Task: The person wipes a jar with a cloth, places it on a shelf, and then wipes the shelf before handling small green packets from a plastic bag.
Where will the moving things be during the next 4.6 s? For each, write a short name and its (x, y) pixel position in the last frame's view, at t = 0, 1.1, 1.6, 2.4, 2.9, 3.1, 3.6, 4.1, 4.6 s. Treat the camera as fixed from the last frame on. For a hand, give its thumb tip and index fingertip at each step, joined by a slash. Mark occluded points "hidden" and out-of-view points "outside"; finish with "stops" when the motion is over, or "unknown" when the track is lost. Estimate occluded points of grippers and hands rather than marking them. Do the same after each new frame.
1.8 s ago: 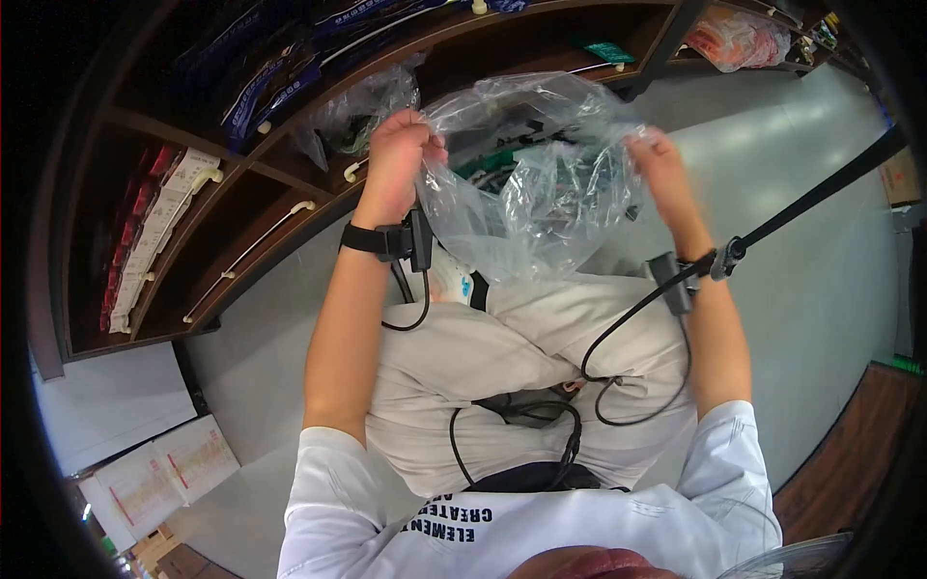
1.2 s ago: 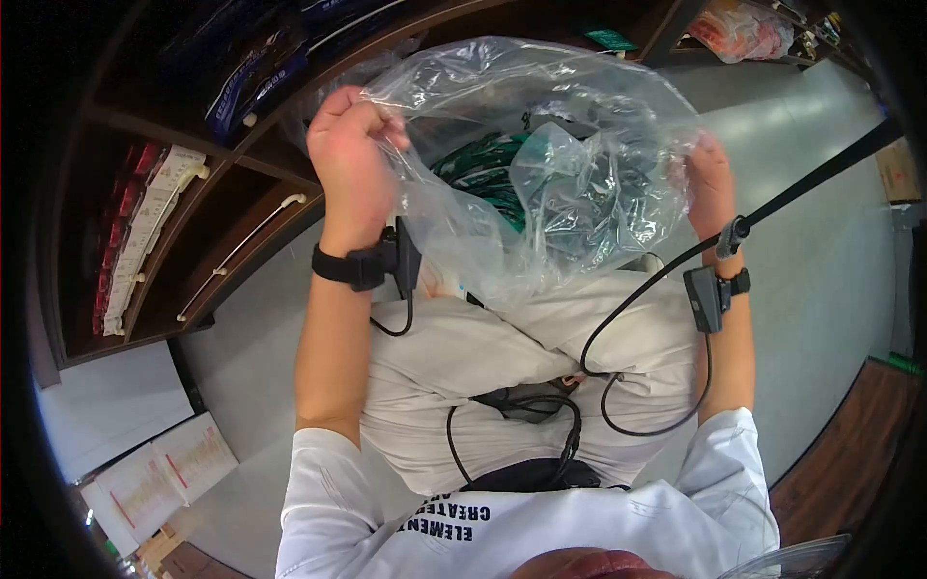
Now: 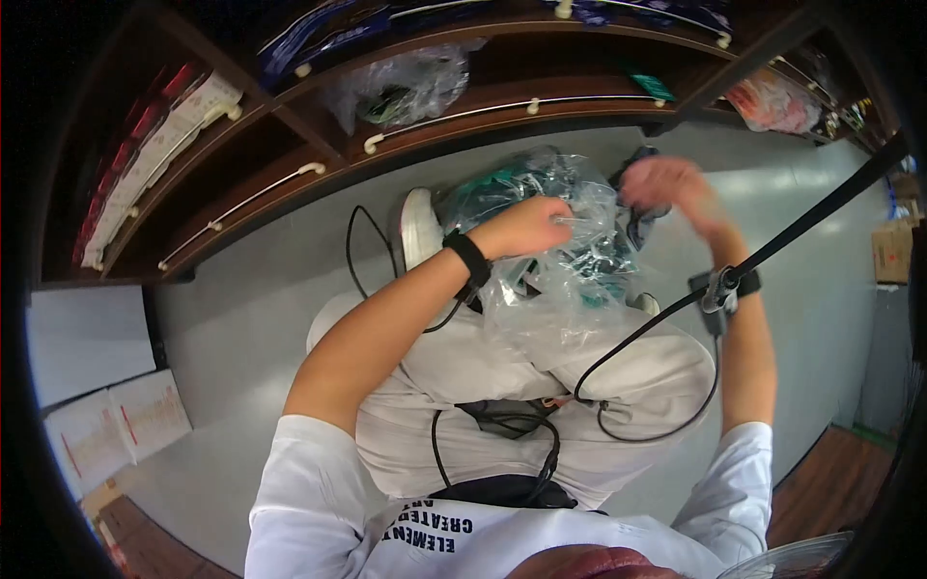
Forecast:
large clear plastic bag of dark green packets: (558, 253) (557, 219) (546, 213) (570, 205) (577, 205) stops
clear plastic bag of light green and orange packets: (398, 90) (398, 90) (398, 90) (410, 65) (376, 70) (389, 74) (450, 80) (413, 68) (396, 67)
small dark green packet: (652, 87) (590, 183) (561, 208) hidden hidden hidden hidden hidden hidden
left hand: (567, 235)/(567, 226) (475, 122)/(486, 118) (472, 126)/(481, 126) (428, 98)/(397, 99) (328, 69)/(317, 65) (332, 108)/(325, 78) (502, 108)/(515, 77) (457, 102)/(444, 41) (423, 85)/(438, 60)
right hand: (646, 190)/(632, 184) (624, 170)/(618, 174) (553, 235)/(560, 235) (555, 250)/(551, 198) (542, 246)/(537, 203) (545, 246)/(541, 205) (552, 250)/(549, 210) (548, 244)/(544, 208) (547, 243)/(544, 210)

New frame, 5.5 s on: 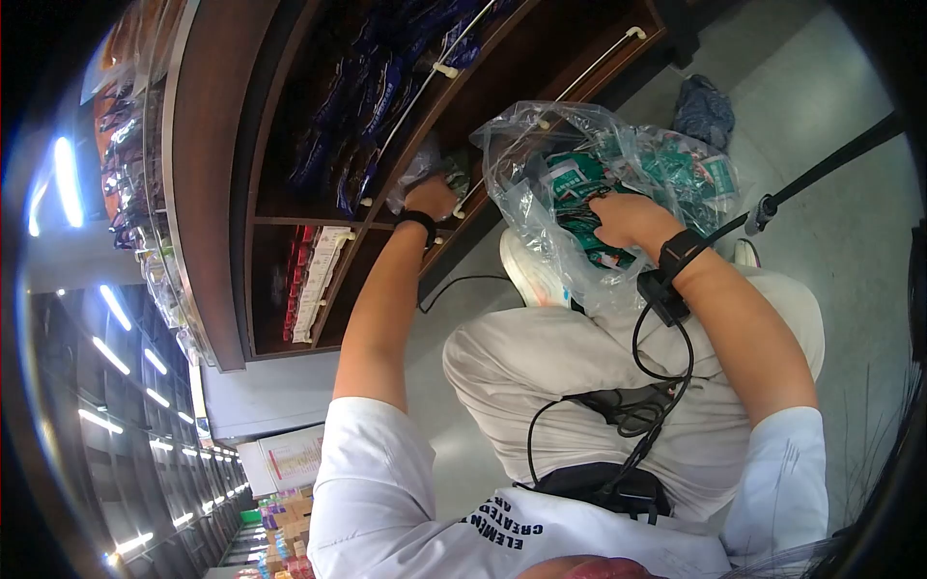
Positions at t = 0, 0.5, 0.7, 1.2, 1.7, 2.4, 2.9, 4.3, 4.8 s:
clear plastic bag of light green and orange packets: (430, 174) (429, 173) (433, 174) (435, 204) (446, 270) (506, 329) (519, 329) (443, 351) (490, 359)
left hand: (447, 189)/(443, 176) (476, 179)/(452, 173) (464, 175)/(450, 170) (440, 217)/(440, 199) (451, 295)/(447, 262) (492, 325)/(497, 307) (464, 334)/(450, 309) (286, 413)/(301, 389) (283, 415)/(304, 393)
right hand: (603, 231)/(599, 206) (603, 229)/(601, 208) (606, 223)/(599, 207) (583, 206)/(590, 191) (518, 240)/(517, 260) (562, 234)/(530, 261) (568, 247)/(542, 265) (575, 261)/(537, 283) (565, 270)/(541, 295)

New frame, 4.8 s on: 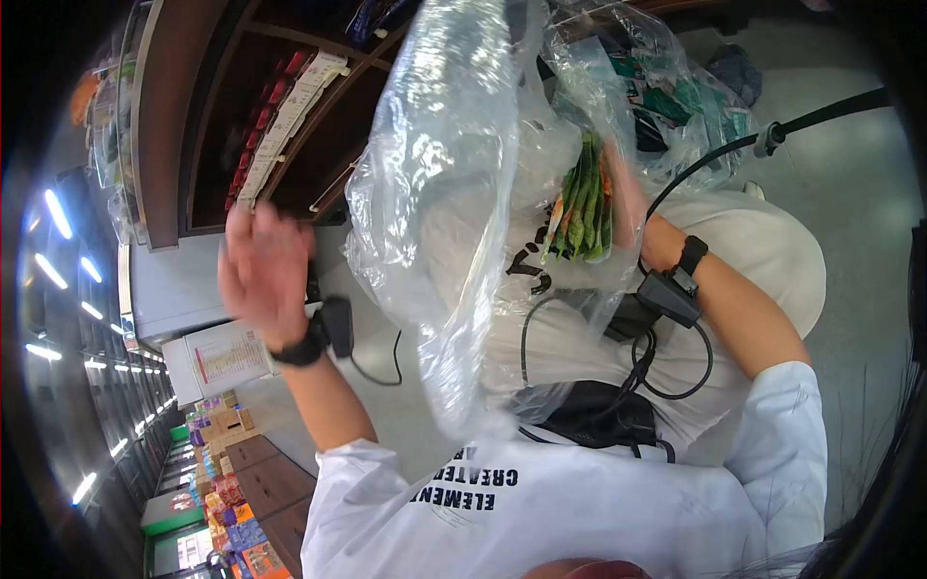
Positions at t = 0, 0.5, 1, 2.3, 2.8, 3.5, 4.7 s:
clear plastic bag of light green and orange packets: (514, 210) (502, 207) (503, 247) (489, 186) (471, 190) (530, 124) (558, 66)
left hand: (223, 251)/(261, 214) (476, 176)/(484, 177) (514, 220)/(532, 219) (523, 145)/(547, 133) (506, 164)/(515, 145) (535, 124)/(564, 111) (578, 129)/(559, 86)
right hand: (611, 137)/(569, 163) (594, 148)/(558, 167) (574, 158)/(575, 173) (560, 168)/(553, 122) (551, 227)/(534, 139) (575, 135)/(575, 70) (591, 114)/(612, 78)

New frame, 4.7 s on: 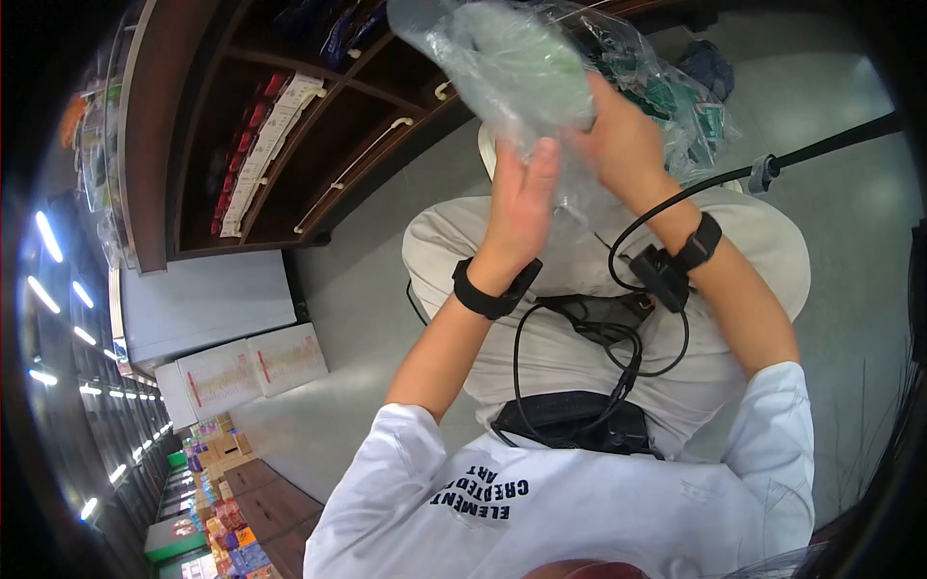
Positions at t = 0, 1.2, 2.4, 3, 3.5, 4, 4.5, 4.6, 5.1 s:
large clear plastic bag of dark green packets: (637, 90) (637, 90) (637, 90) (637, 90) (637, 90) (637, 90) (604, 84) (598, 88) (562, 70)
clear plastic bag of light green and orange packets: (524, 75) (519, 112) (479, 14) (463, 60) (465, 59) (473, 40) (449, 57) stops
left hand: (544, 137)/(525, 96) (545, 139)/(512, 123) (465, 30)/(447, 1) (443, 55)/(441, 56) (437, 61)/(433, 60) (455, 39)/(433, 29) (565, 70)/(556, 69) (572, 85)/(565, 72) (454, 91)/(446, 79)
right hand: (560, 122)/(580, 84) (539, 175)/(559, 135) (551, 211)/(551, 188) (557, 220)/(558, 198) (555, 225)/(557, 211) (547, 190)/(541, 170) (649, 84)/(676, 83) (639, 111)/(662, 103) (694, 71)/(691, 61)

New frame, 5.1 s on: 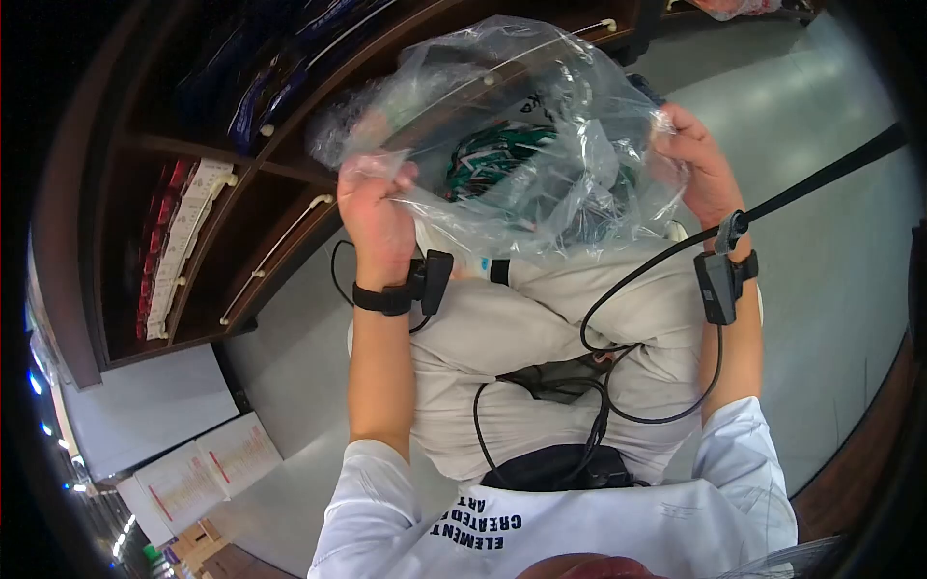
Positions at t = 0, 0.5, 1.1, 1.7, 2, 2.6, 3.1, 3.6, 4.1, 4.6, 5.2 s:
large clear plastic bag of dark green packets: (521, 152) (500, 184) (508, 183) (512, 181) (514, 186) (543, 176) (525, 171) (533, 181) (537, 180) stops
left hand: (390, 178)/(382, 165) (375, 208)/(376, 191) (389, 199)/(392, 189) (373, 225)/(372, 211) (379, 206)/(381, 196) (491, 186)/(493, 170) (531, 216)/(543, 200) (493, 183)/(498, 180) (471, 176)/(471, 163) (491, 177)/(485, 172) (498, 166)/(507, 159)
right hand: (661, 142)/(657, 130) (649, 216)/(654, 211) (642, 188)/(641, 186) (692, 167)/(688, 164) (666, 213)/(661, 205) (672, 180)/(682, 180) (507, 153)/(507, 142) (590, 206)/(582, 171) (581, 214)/(580, 196) (580, 212)/(572, 189) (579, 216)/(565, 191)

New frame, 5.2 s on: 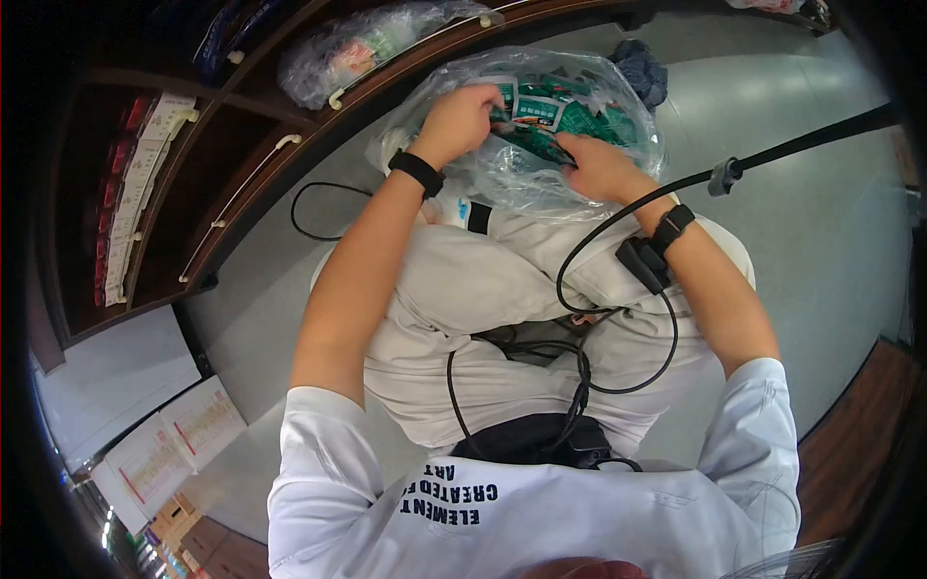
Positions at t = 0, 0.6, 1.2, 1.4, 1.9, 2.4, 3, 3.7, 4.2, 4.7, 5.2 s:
left hand: (487, 109)/(497, 103) (510, 129)/(523, 106) (522, 166)/(504, 123) (524, 162)/(506, 121) (536, 172)/(523, 127) (539, 142)/(539, 114) (520, 126)/(526, 122) (541, 150)/(559, 126) (526, 132)/(529, 127) (489, 123)/(490, 114) (511, 127)/(515, 117)
right hand: (570, 169)/(556, 141) (571, 165)/(554, 140) (567, 144)/(567, 133) (566, 143)/(569, 135) (586, 145)/(589, 140) (579, 121)/(580, 118) (585, 144)/(580, 141) (574, 148)/(569, 135) (570, 153)/(568, 142) (572, 148)/(572, 137) (573, 129)/(579, 130)

